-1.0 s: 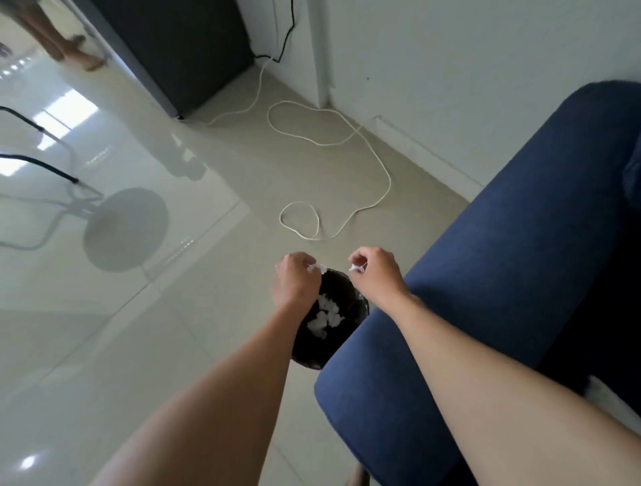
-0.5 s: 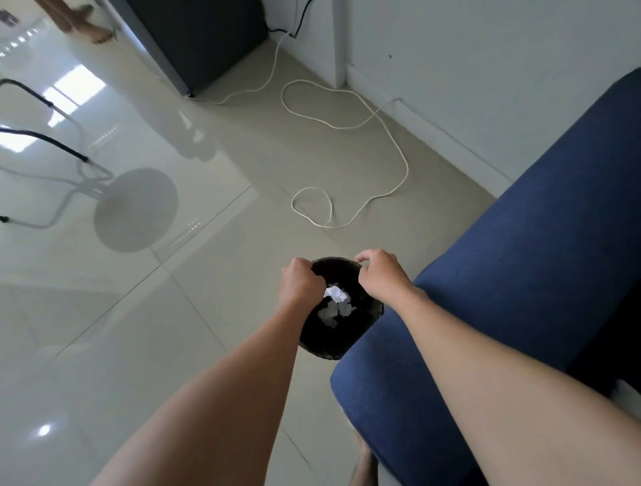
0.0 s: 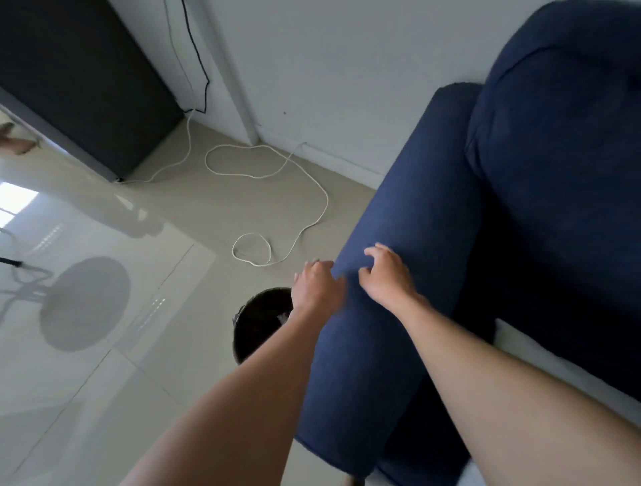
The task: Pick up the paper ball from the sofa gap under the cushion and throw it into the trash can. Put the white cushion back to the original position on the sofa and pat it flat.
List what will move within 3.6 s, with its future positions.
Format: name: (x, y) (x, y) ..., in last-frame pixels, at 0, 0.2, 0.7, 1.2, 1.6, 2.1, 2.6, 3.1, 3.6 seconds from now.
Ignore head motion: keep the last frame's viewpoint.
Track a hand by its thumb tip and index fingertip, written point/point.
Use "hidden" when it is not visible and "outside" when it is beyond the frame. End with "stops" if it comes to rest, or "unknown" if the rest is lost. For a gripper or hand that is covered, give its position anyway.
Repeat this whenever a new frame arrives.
white square cushion: (566, 379) (566, 379) (566, 379) (567, 478) (618, 380) outside outside outside outside
left hand: (341, 274)/(331, 263) (429, 280)/(418, 278) (627, 367)/(592, 341) (589, 402)/(507, 355) outside/(590, 305) outside/(601, 264) outside/(613, 213) outside outside
right hand: (368, 266)/(368, 248) (465, 273)/(466, 251) outside outside outside outside outside outside outside

